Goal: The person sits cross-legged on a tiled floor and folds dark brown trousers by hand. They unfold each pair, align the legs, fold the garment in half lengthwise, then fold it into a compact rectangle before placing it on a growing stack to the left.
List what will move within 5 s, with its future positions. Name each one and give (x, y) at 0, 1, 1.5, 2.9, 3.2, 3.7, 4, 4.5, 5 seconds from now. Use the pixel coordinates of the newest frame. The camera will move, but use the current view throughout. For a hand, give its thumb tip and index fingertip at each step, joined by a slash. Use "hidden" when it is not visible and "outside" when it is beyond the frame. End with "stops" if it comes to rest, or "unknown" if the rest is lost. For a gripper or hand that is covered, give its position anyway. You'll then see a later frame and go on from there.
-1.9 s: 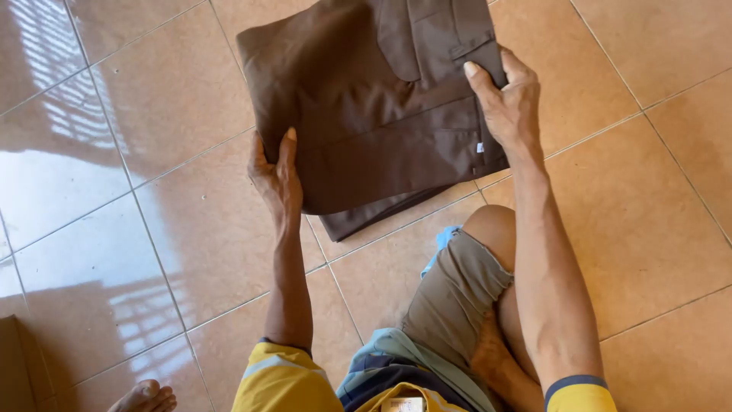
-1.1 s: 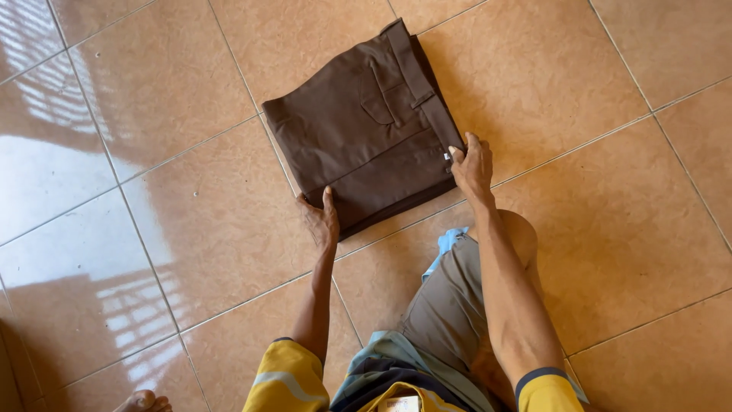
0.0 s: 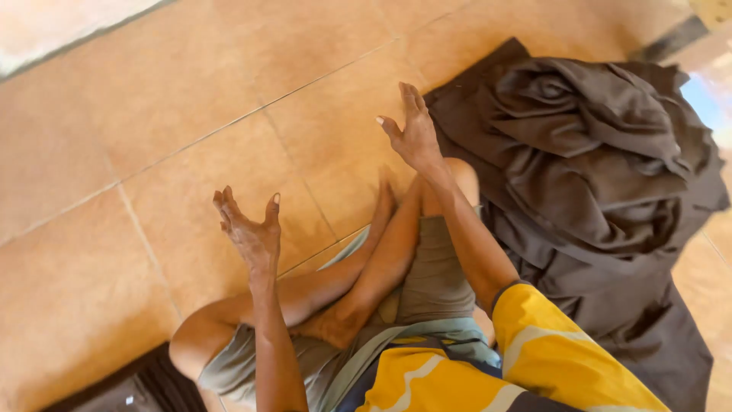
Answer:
dark brown trousers: (583, 132) (586, 114) (575, 118) (300, 148) (284, 153) (230, 194) (271, 175) (229, 202) (239, 205)
left hand: (276, 199)/(228, 188) (572, 145)/(555, 113) (497, 153)/(483, 127) (198, 243)/(220, 247) (212, 212)/(228, 240) (256, 194)/(194, 229) (288, 208)/(259, 178) (228, 249)/(189, 213) (233, 252)/(221, 235)
right hand: (380, 120)/(402, 84) (608, 137)/(625, 137) (513, 176)/(510, 184) (321, 172)/(332, 123) (334, 162)/(333, 152) (276, 249)/(267, 244) (319, 165)/(324, 138) (309, 187)/(305, 148) (331, 160)/(341, 163)

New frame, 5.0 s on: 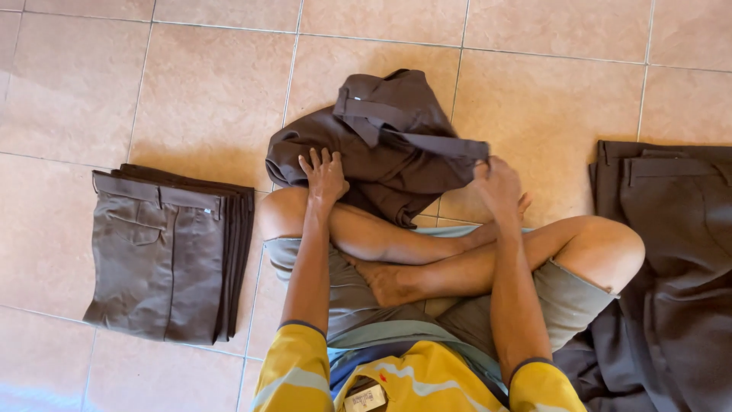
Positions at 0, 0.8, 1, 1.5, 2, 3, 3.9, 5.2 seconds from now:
dark brown trousers: (372, 147) (375, 151) (380, 146) (404, 143) (398, 144) (378, 173) (367, 171) (376, 160)
left hand: (337, 181)/(336, 158) (367, 135)/(357, 127) (423, 87)/(411, 93) (409, 170)/(398, 138) (415, 165)/(409, 123) (404, 188)/(407, 159) (338, 140)/(347, 156) (442, 166)/(444, 148)
right hand: (481, 161)/(486, 169) (433, 218)/(428, 208) (407, 209)/(424, 181) (431, 196)/(442, 204) (447, 174)/(457, 174) (468, 191)/(465, 185) (450, 251)/(462, 246) (459, 162)/(484, 149)

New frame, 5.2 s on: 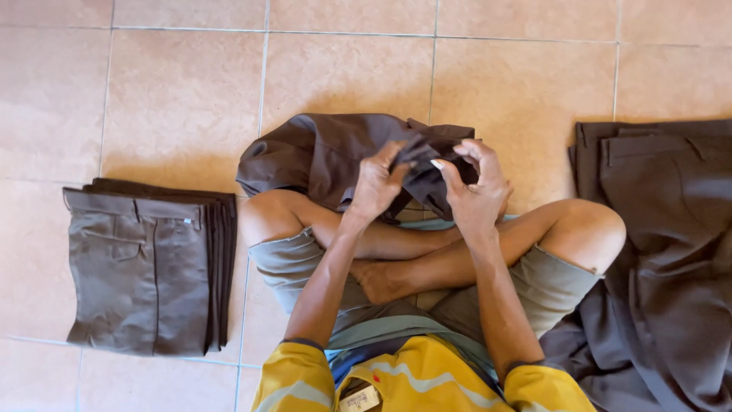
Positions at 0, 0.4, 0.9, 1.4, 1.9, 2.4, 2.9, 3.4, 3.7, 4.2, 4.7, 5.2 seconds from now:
dark brown trousers: (355, 160) (311, 144) (365, 122) (398, 114) (406, 111) (398, 113) (394, 109) (395, 109) (378, 109) (405, 130) (403, 129) (318, 136)
left hand: (421, 162)/(422, 144) (241, 141)/(239, 146) (239, 147)/(228, 152) (227, 149)/(217, 168) (233, 149)/(224, 160) (227, 149)/(224, 164) (227, 153)/(223, 169) (218, 154)/(221, 178) (222, 153)/(224, 178) (245, 147)/(212, 170) (380, 118)/(389, 106) (198, 84)/(198, 67)
right hand: (438, 157)/(461, 143) (370, 206)/(368, 184) (529, 148)/(535, 131) (519, 154)/(535, 140) (438, 139)/(440, 130) (424, 119)/(415, 92) (432, 109)/(428, 101) (423, 108)/(420, 100) (449, 87)/(450, 86) (456, 148)/(462, 153) (421, 130)/(424, 127) (435, 164)/(437, 159)

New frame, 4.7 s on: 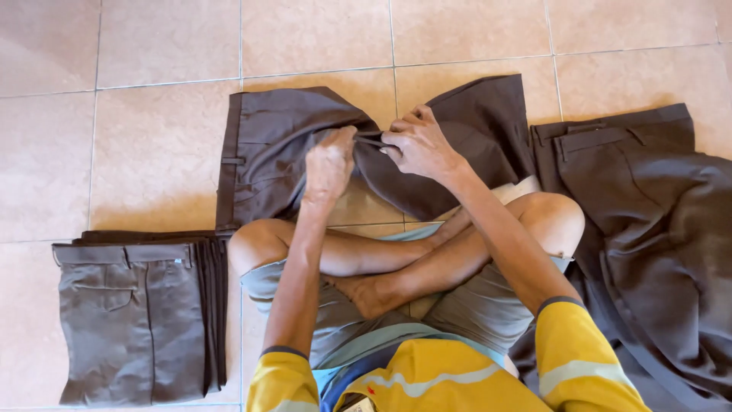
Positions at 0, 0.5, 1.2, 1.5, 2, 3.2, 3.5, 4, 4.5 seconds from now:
dark brown trousers: (372, 149) (296, 164) (321, 117) (335, 146) (322, 142) (318, 148) (321, 147) stops
left hand: (350, 141)/(356, 130) (181, 130)/(180, 115) (200, 168)/(200, 143) (283, 192)/(284, 182) (331, 187)/(313, 158) (325, 195)/(323, 183) (334, 199)/(330, 198) (309, 187)/(302, 182) (297, 189)/(288, 178)
right hand: (387, 148)/(389, 145) (408, 179)/(410, 173) (517, 109)/(497, 108) (461, 178)/(454, 166) (469, 155)/(479, 147) (479, 148)/(481, 153) (472, 149)/(480, 153) (496, 152)/(500, 157) (487, 158)/(495, 159)

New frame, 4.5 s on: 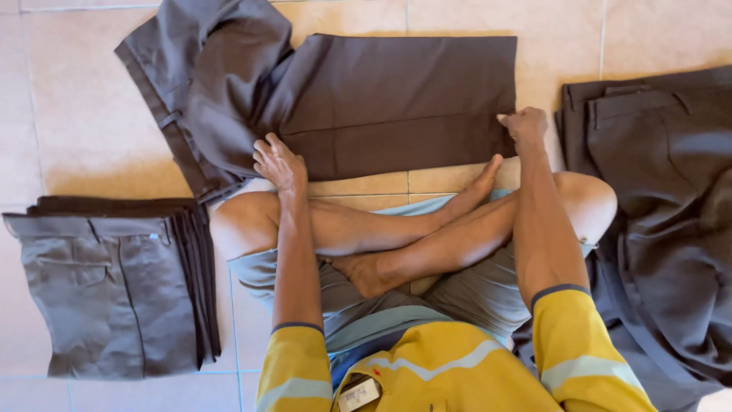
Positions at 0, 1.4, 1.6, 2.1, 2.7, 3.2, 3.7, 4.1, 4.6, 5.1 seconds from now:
dark brown trousers: (315, 103) (309, 106) (280, 104) (310, 92) (329, 88) (297, 84) (289, 90) (365, 91) (371, 97) (370, 98)
left hand: (284, 154)/(272, 141) (359, 174)/(357, 152) (359, 174)/(358, 152) (366, 171)/(364, 159) (367, 166)/(371, 151) (375, 174)/(384, 150) (374, 174)/(381, 155) (379, 159)/(368, 160) (400, 113)/(376, 120) (388, 114)/(372, 93)
right hand: (502, 119)/(511, 122) (472, 85)/(480, 73) (419, 88)/(424, 90) (501, 92)/(512, 93) (475, 118)/(484, 112) (373, 75)/(369, 64) (447, 112)/(456, 114) (531, 100)/(564, 86) (450, 139)/(472, 121) (444, 139)/(458, 125)

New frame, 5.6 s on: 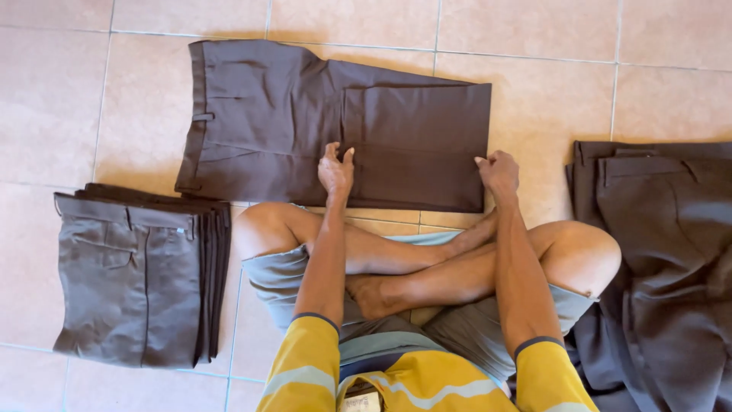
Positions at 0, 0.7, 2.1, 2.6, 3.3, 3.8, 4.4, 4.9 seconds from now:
dark brown trousers: (337, 128) (339, 131) (335, 128) (376, 123) (376, 124) (375, 127) (317, 37) (378, 124)
left hand: (351, 150)/(339, 144) (354, 155)/(344, 150) (378, 184)/(382, 187) (323, 151)/(309, 154) (301, 160)/(292, 164) (321, 145)/(306, 142) (289, 10)/outside (399, 224)/(395, 195)
right hand: (478, 157)/(488, 160) (483, 161)/(495, 164) (407, 159)/(414, 169) (456, 153)/(459, 160) (438, 160)/(451, 167) (440, 162)/(453, 171) (441, 159)/(453, 172) (450, 163)/(450, 168)

